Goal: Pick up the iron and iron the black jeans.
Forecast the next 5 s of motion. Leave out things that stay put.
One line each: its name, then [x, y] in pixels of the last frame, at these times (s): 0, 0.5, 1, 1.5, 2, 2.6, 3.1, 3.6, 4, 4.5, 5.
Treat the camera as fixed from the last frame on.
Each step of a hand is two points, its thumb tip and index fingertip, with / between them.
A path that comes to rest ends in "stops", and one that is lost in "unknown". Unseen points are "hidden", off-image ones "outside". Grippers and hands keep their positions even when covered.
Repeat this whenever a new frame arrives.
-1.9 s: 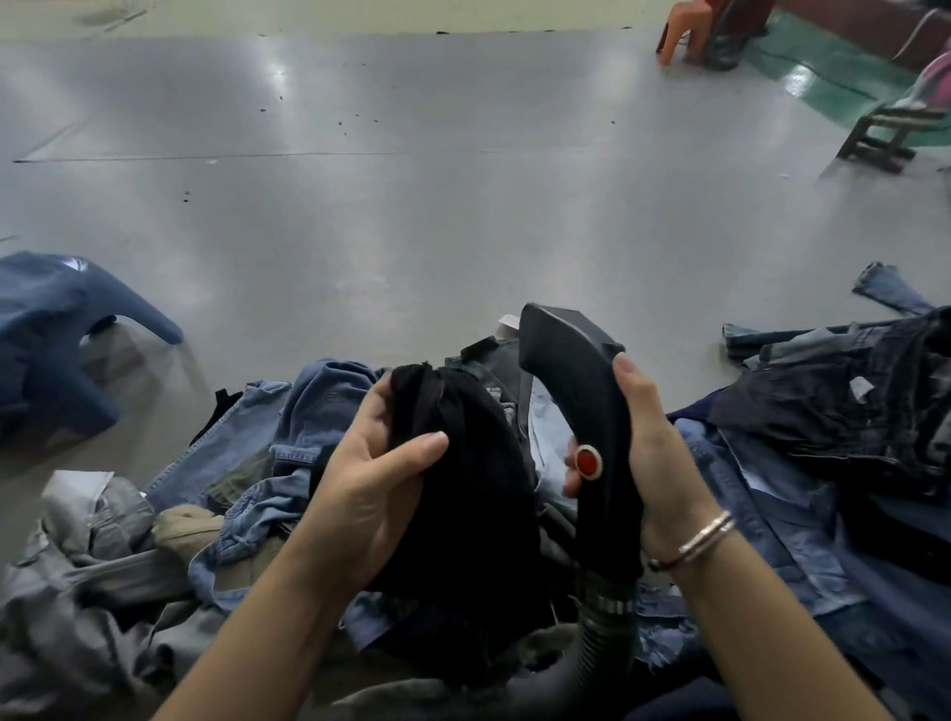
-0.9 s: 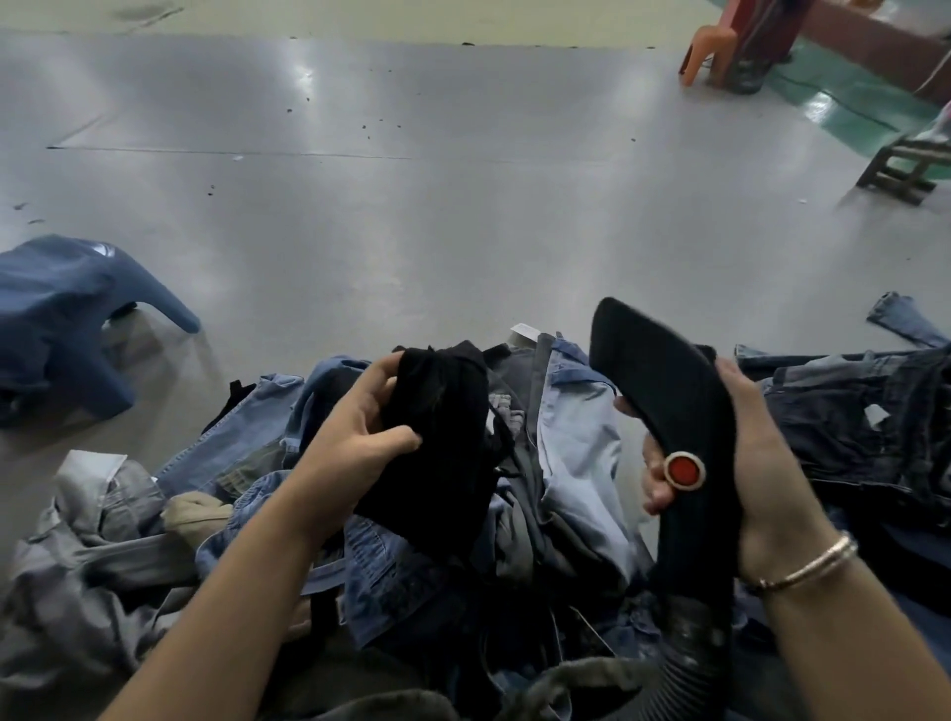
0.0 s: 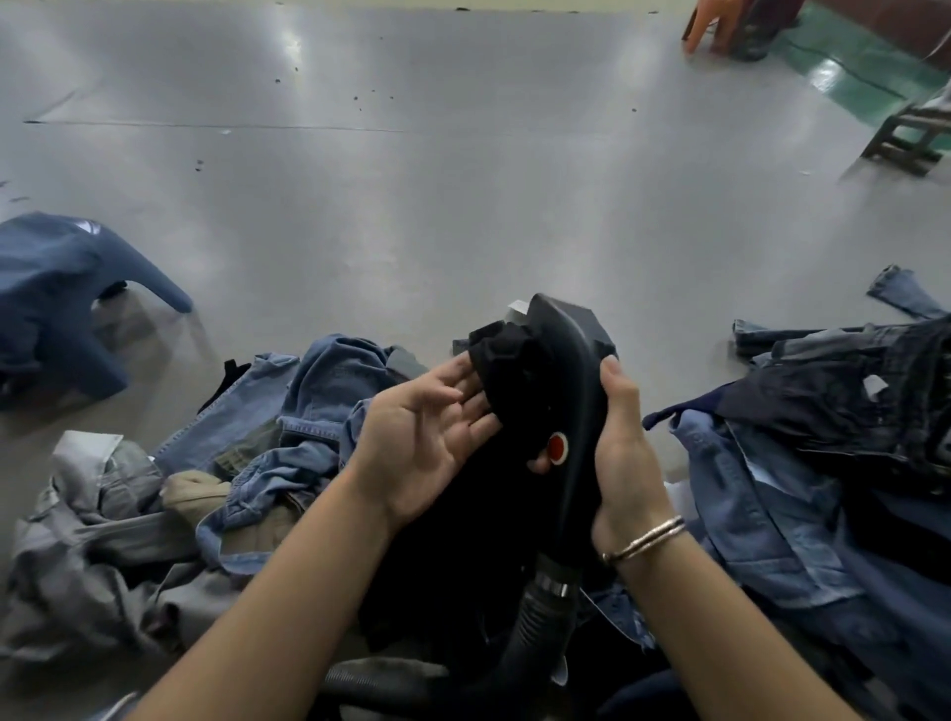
black jeans: [483, 483] [558, 429] [445, 497] [420, 482] [408, 482] [408, 482] [408, 482] [408, 482] [410, 475] [421, 491] [386, 441]
left hand: [468, 401]/[515, 350] [477, 553]/[522, 486] [397, 383]/[435, 395] [358, 413]/[352, 406] [424, 507]/[385, 456] [445, 542]/[388, 485] [437, 550]/[386, 498] [457, 495]/[464, 461] [456, 501]/[449, 484] [370, 499]/[351, 475] [335, 377]/[345, 385]
right hand: [600, 348]/[529, 382] [754, 318]/[675, 343] [700, 339]/[621, 371] [538, 445]/[512, 508] [480, 480]/[501, 491] [492, 372]/[504, 382] [454, 456]/[473, 466] [539, 438]/[548, 461] [543, 446]/[553, 462] [524, 456]/[534, 467] [545, 422]/[555, 436]

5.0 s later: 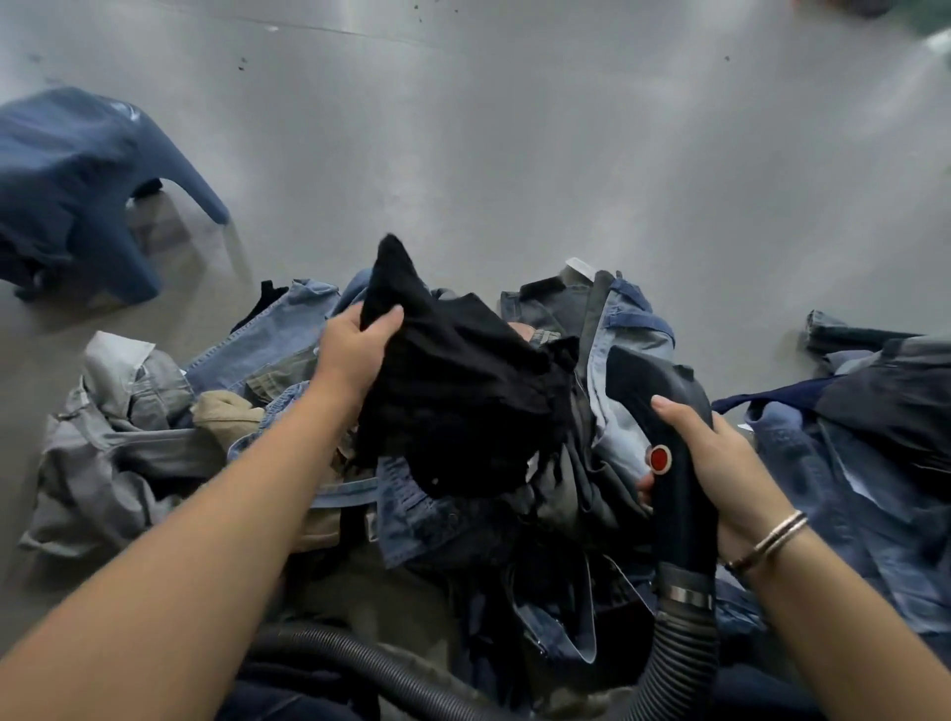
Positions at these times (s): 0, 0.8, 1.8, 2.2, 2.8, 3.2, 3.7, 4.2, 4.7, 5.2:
black jeans: [458, 389] [456, 406] [460, 286] [464, 373] [494, 377] [521, 419] [530, 456] [517, 477] [512, 470] [520, 467]
left hand: [400, 310]/[410, 320] [328, 433]/[321, 424] [436, 223]/[481, 243] [434, 450]/[430, 440] [479, 370]/[500, 376] [561, 504]/[559, 467] [537, 484]/[563, 480] [501, 447]/[535, 463] [519, 504]/[525, 500] [489, 433]/[529, 448]
right hand: [648, 395]/[652, 413] [801, 398]/[785, 412] [815, 411]/[803, 420] [731, 442]/[729, 445] [667, 438]/[680, 455] [583, 474]/[605, 435] [556, 492]/[571, 429] [549, 498]/[549, 427] [580, 462]/[596, 442] [579, 451]/[594, 428]

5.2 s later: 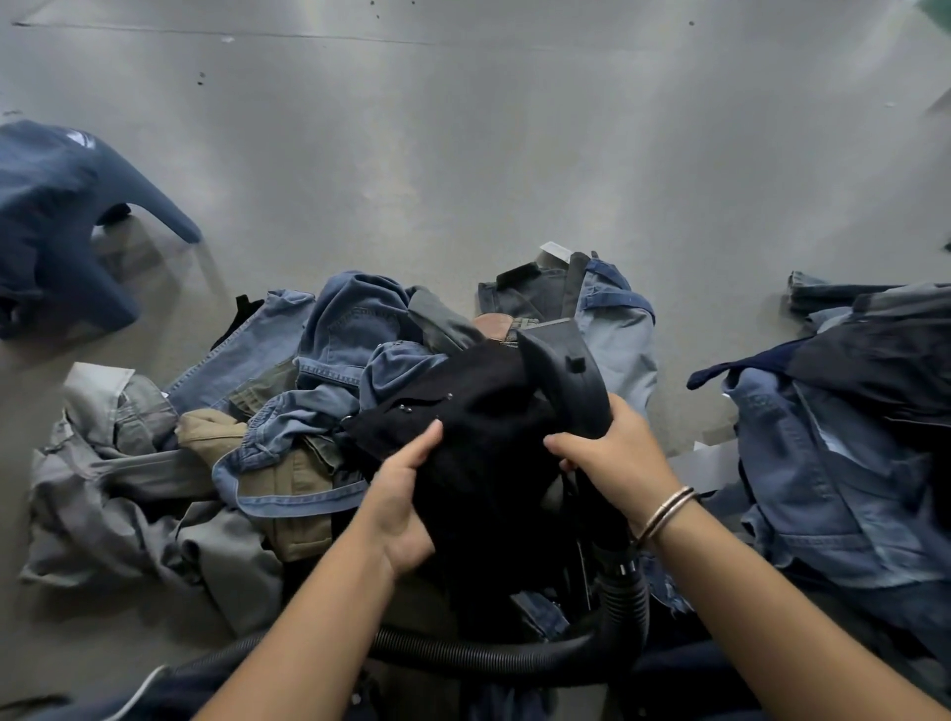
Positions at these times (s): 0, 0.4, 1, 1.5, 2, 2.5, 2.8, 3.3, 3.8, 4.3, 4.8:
black jeans: [475, 461] [464, 416] [457, 450] [420, 332] [478, 408] [483, 383] [460, 449] [459, 439] [464, 445] [483, 456] [474, 456]
left hand: [453, 428]/[496, 440] [338, 312]/[426, 316] [393, 492]/[390, 479] [503, 317]/[538, 298] [437, 411]/[383, 357] [375, 365]/[403, 361] [334, 483]/[336, 479] [460, 485]/[486, 423] [508, 429]/[487, 397] [487, 384]/[493, 388] [501, 447]/[485, 434]
right hand: [544, 437]/[558, 414] [630, 364]/[648, 370] [642, 383]/[665, 383] [701, 359]/[717, 365] [639, 421]/[660, 414] [660, 406]/[676, 405] [653, 415]/[675, 417] [642, 418]/[664, 408] [640, 426]/[657, 415] [622, 428]/[636, 411] [589, 437]/[628, 379]

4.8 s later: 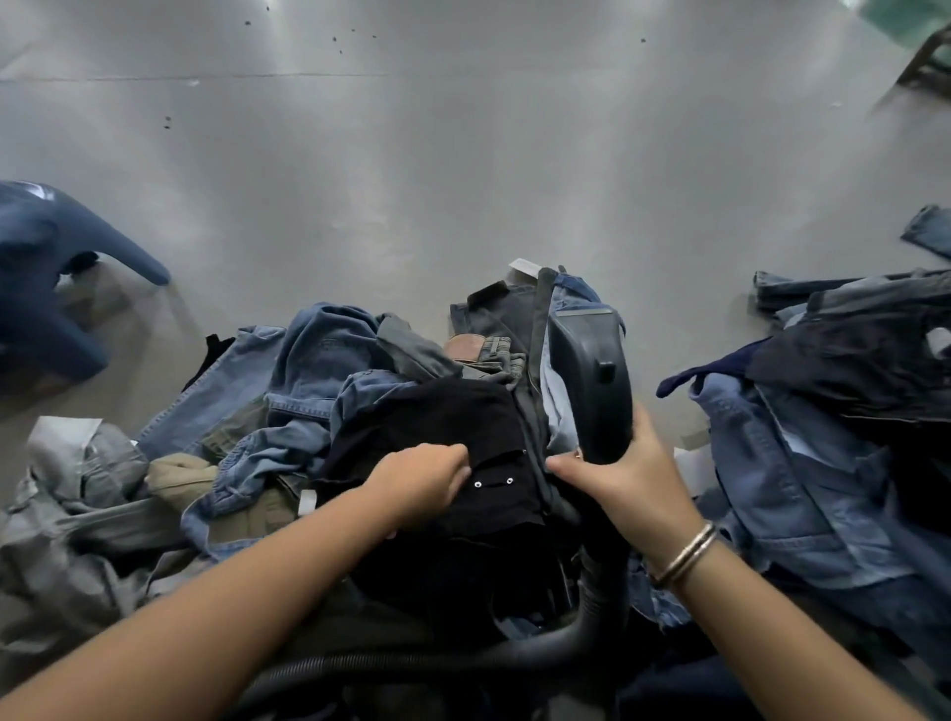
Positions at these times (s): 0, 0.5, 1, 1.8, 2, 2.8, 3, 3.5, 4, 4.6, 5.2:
black jeans: [443, 483] [410, 490] [445, 475] [427, 487] [441, 470] [492, 441] [505, 477] [499, 451] [408, 389] [467, 452] [475, 433]
left hand: [469, 472]/[454, 460] [434, 383]/[441, 406] [437, 470]/[438, 458] [389, 449]/[366, 473] [441, 411]/[423, 412] [392, 406]/[441, 395] [441, 405]/[493, 469] [412, 340]/[479, 343] [413, 362]/[426, 338] [450, 404]/[473, 367] [400, 345]/[450, 343]
right hand: [544, 459]/[580, 397] [555, 442]/[627, 359] [582, 433]/[635, 358] [556, 454]/[599, 380] [535, 440]/[590, 351] [650, 282]/[688, 271] [658, 285]/[696, 273] [665, 286]/[698, 271] [550, 419]/[554, 347] [543, 430]/[551, 368] [565, 361]/[593, 353]

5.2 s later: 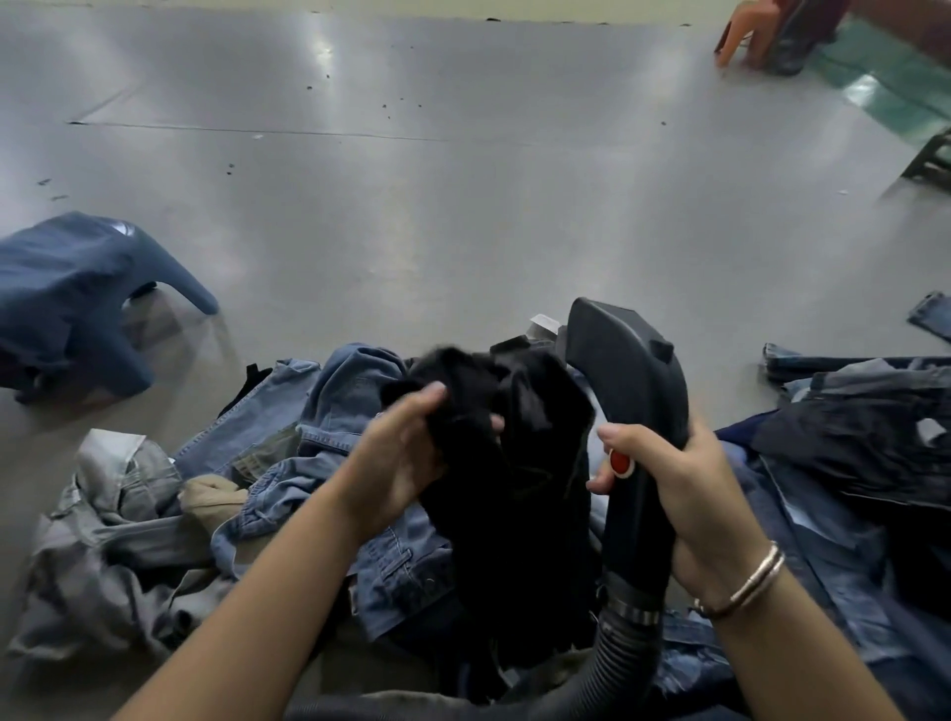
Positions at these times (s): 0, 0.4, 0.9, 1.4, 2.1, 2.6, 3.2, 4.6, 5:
black jeans: [508, 483] [440, 463] [462, 468] [513, 497] [511, 492] [523, 478] [520, 483] [496, 505] [488, 475]
left hand: [451, 402]/[490, 402] [466, 417]/[449, 430] [384, 334]/[446, 333] [468, 381]/[525, 394] [544, 424]/[553, 429] [508, 397]/[516, 382] [510, 425]/[519, 426] [410, 377]/[449, 388] [462, 478]/[429, 461]
right hand: [590, 428]/[615, 422] [602, 429]/[618, 403] [570, 458]/[587, 400] [593, 413]/[610, 391] [594, 395]/[613, 375] [592, 423]/[607, 386] [629, 473]/[646, 432] [637, 454]/[652, 437] [589, 508]/[595, 472]

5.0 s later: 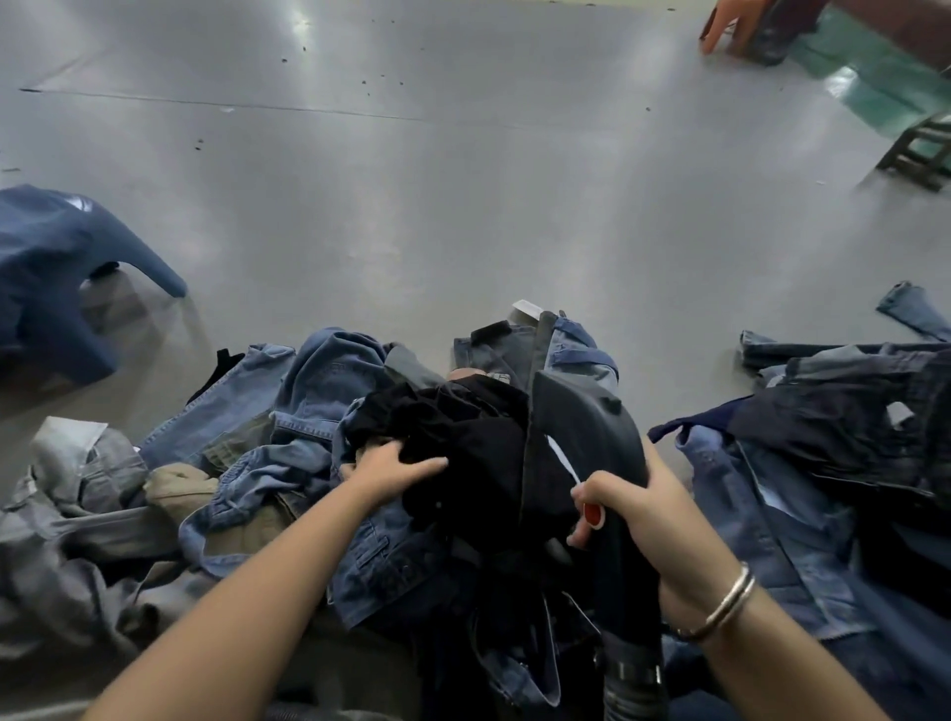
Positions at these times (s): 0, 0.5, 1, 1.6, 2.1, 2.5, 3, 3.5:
black jeans: [468, 461] [475, 464] [467, 494] [512, 496] [467, 430] [447, 434] [414, 418] [456, 488]
left hand: [441, 464]/[408, 448] [483, 432]/[475, 438] [464, 476]/[436, 473] [513, 448]/[539, 400] [393, 406]/[414, 378] [332, 356]/[364, 345] [368, 377]/[368, 333] [404, 410]/[419, 373]
right hand: [568, 493]/[574, 457] [553, 510]/[564, 458] [576, 493]/[584, 448] [563, 475]/[600, 408] [624, 395]/[651, 394] [638, 385]/[668, 383] [567, 464]/[578, 431] [550, 438]/[564, 384]

